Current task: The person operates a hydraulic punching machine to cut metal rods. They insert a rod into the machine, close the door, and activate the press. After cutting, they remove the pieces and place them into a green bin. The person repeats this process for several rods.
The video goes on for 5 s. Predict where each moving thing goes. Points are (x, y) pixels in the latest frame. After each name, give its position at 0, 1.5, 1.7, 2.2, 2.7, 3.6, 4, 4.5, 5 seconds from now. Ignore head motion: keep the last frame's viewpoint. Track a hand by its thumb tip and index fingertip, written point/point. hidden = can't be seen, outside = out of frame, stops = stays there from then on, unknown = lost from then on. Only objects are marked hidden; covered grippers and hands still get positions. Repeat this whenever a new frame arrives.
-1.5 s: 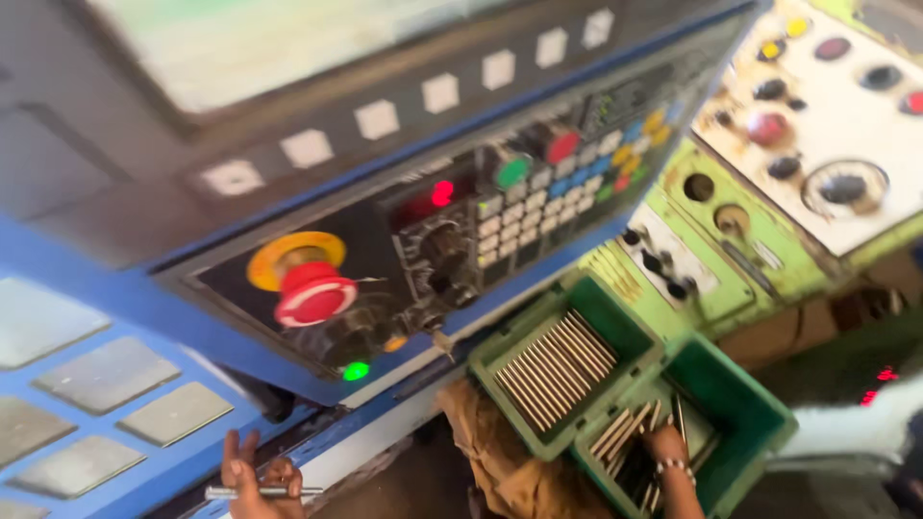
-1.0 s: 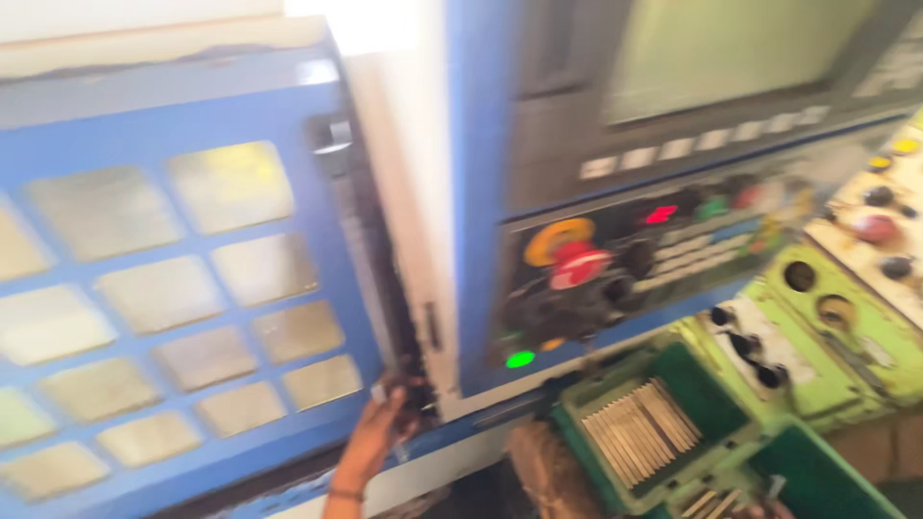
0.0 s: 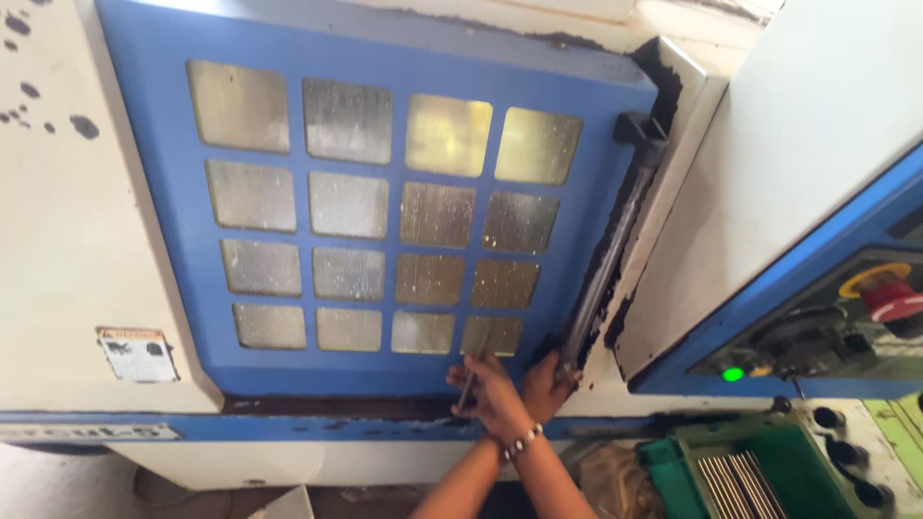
blue sliding machine door with windows: (382, 216) (382, 216) (382, 216) (382, 216) (382, 216) (382, 216) (382, 216) (382, 216) (372, 272)
shiny metal rod: (568, 376) (557, 395) (559, 395) (559, 394) (559, 394) (558, 393) (557, 393) (554, 395) (547, 398)
dull metal rod: (470, 378) (474, 396) (472, 396) (467, 400) (466, 400) (465, 398) (463, 398) (469, 404) (474, 405)
left hand: (583, 369)/(567, 352) (569, 383)/(557, 372) (570, 384)/(557, 371) (571, 382)/(559, 369) (571, 381)/(558, 369) (570, 380)/(558, 369) (568, 380)/(556, 368) (566, 380)/(556, 369) (559, 379)/(550, 372)
right hand: (466, 357)/(464, 354) (488, 374)/(463, 383) (476, 380)/(460, 382) (465, 391)/(455, 384) (464, 392)/(454, 385) (462, 394)/(454, 382) (461, 392)/(451, 388) (462, 390)/(460, 401) (483, 381)/(462, 406)

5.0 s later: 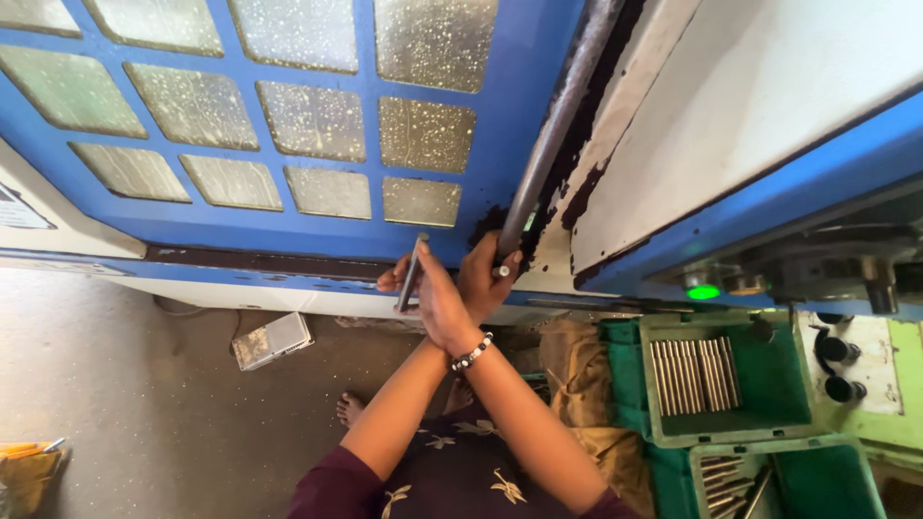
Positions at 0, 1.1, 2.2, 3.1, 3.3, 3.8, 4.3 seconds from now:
blue sliding machine door with windows: (281, 101) (298, 85) (71, 87) (66, 147) (81, 147) (61, 154) (58, 165)
shiny metal rod: (500, 271) (546, 268) (216, 289) (154, 308) stops
dull metal rod: (412, 272) (367, 250) (300, 200) (314, 116) (305, 120) (285, 122) (266, 104)
machined metal rod: hidden hidden hidden (317, 161) (317, 168) (301, 169) (301, 166)
left hand: (518, 252)/(510, 243) (560, 269)/(549, 249) (245, 277)/(249, 265) (187, 280)/(185, 270) (188, 280)/(186, 273) (177, 272)/(173, 270) (177, 274)/(175, 275)
right hand: (424, 247)/(402, 272) (408, 218)/(388, 252) (318, 197)/(328, 209) (377, 115)/(345, 124) (359, 116)/(336, 129) (302, 115)/(327, 119) (263, 174)/(319, 125)

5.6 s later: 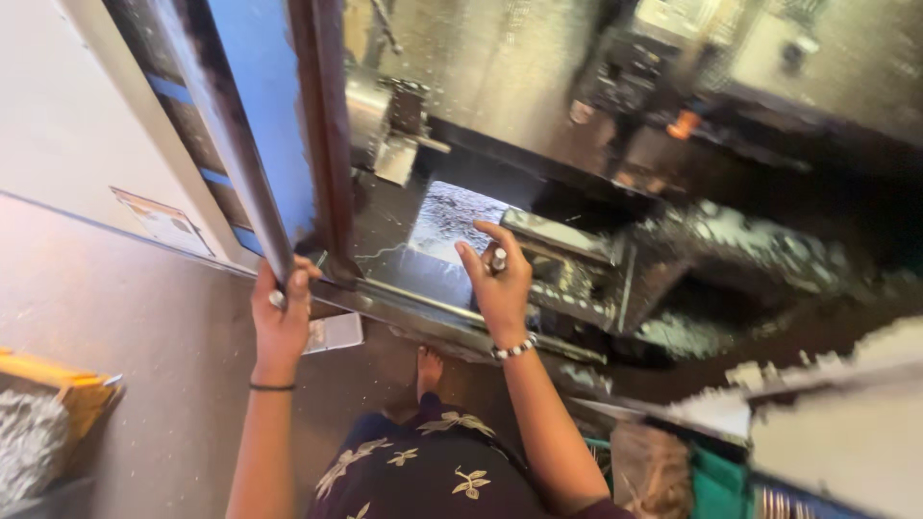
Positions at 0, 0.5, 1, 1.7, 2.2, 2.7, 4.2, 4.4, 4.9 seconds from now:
blue sliding machine door with windows: (238, 137) (311, 209) (360, 245) (426, 292) (523, 300) hidden hidden hidden hidden
shiny metal rod: (277, 298) hidden hidden hidden (494, 296) hidden outside outside outside
machined metal rod: (498, 261) outside outside outside outside outside outside outside outside
left hand: (302, 272)/(301, 265) (273, 225)/(292, 223) (288, 241)/(309, 237) (400, 292)/(409, 275) (506, 312)/(491, 309) (547, 493)/(547, 488) outside outside outside
right hand: (458, 247)/(475, 228) (680, 503)/(746, 492) outside outside outside outside outside outside outside

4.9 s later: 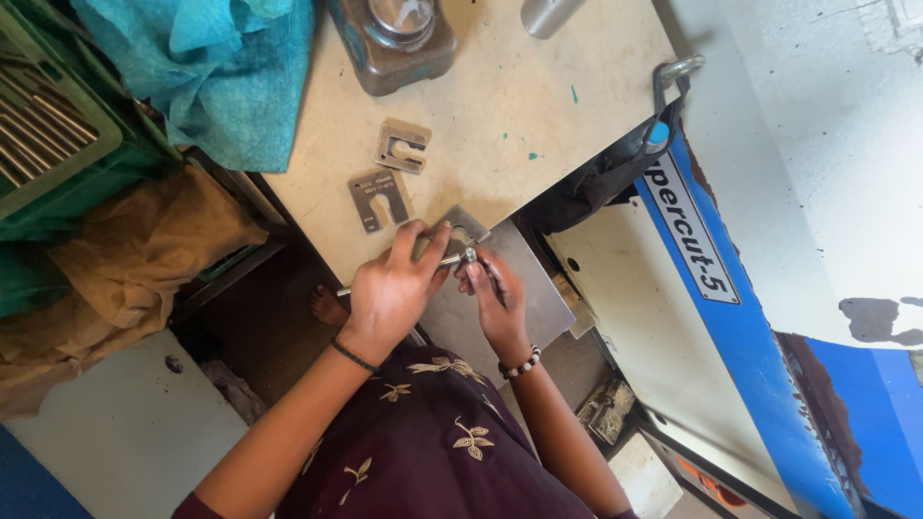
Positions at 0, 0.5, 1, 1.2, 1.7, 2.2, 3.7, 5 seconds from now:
shiny metal rod: (404, 274) (400, 266) (396, 250) (393, 246) (393, 249) (393, 249) (374, 365) outside
machined metal rod: (480, 271) (479, 254) (469, 237) (469, 244) (467, 235) (465, 230) (495, 437) outside
flat metal snap gauge: (461, 232) (457, 227) (448, 217) (445, 211) (446, 213) (444, 214) (429, 209) hidden
left hand: (441, 266)/(444, 225) (437, 258)/(434, 226) (431, 238)/(422, 220) (429, 233)/(420, 219) (429, 234)/(419, 220) (428, 234)/(418, 220) (387, 357)/(385, 342) outside
right hand: (474, 267)/(464, 250) (472, 249)/(461, 241) (460, 232)/(450, 240) (461, 236)/(450, 242) (458, 227)/(454, 228) (452, 225)/(454, 233) (493, 433)/(491, 405) outside

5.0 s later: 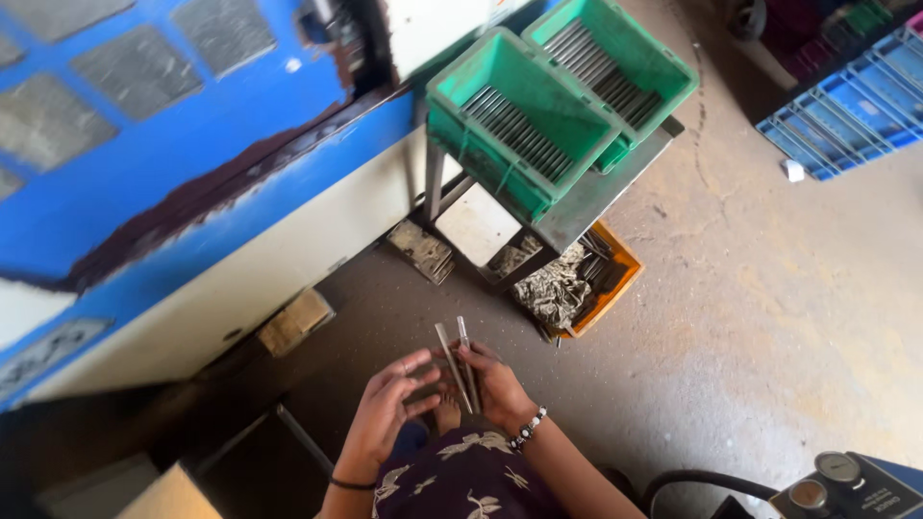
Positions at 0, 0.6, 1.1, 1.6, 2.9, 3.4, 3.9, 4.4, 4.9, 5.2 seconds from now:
blue sliding machine door with rusty windows: (130, 108) (130, 108) (206, 108) (214, 159) outside outside stops
shiny metal rod: (453, 368) (550, 206) (527, 181) hidden hidden hidden hidden hidden hidden hidden
machined metal rod: (467, 363) (564, 205) (539, 168) (522, 179) (212, 120) (201, 119) (234, 175) (238, 186) (249, 188) (253, 189)
left hand: (409, 378)/(424, 354) (305, 91)/(283, 61) (281, 2)/outside (240, 36)/(241, 44) outside (329, 12)/outside (318, 13)/(301, 5) (308, 18)/(292, 11) (314, 27)/(302, 29) (326, 27)/(308, 22)
right hand: (465, 344)/(448, 345) (557, 199)/(559, 189) (518, 160)/(526, 153) (510, 163)/(518, 156) (225, 126)/(208, 109) (222, 132)/(222, 124) (260, 167)/(258, 162) (262, 174)/(258, 169) (266, 180)/(263, 176) (276, 178)/(268, 177)

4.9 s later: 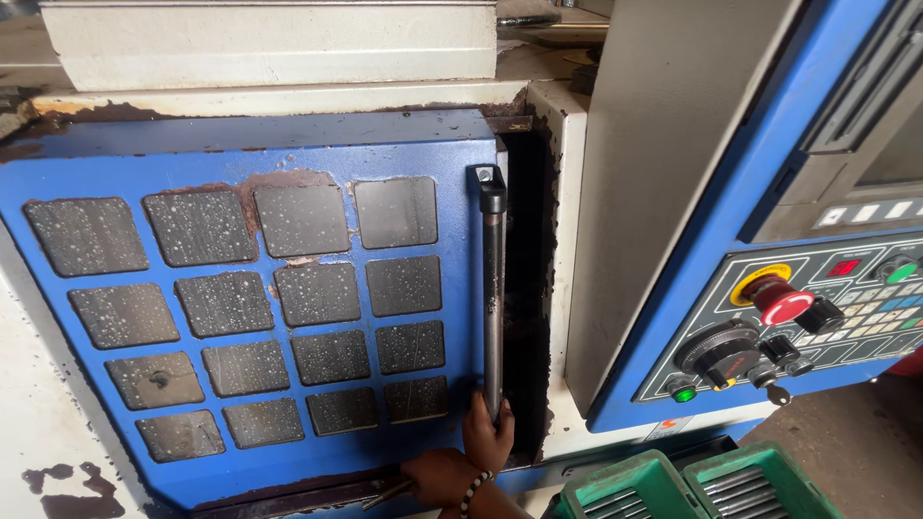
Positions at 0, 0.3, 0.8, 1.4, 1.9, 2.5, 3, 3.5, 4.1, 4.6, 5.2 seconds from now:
left hand: (510, 396)/(499, 392) (518, 400)/(507, 391) (530, 411)/(510, 386) (521, 406)/(506, 387) (515, 404)/(503, 386) stops

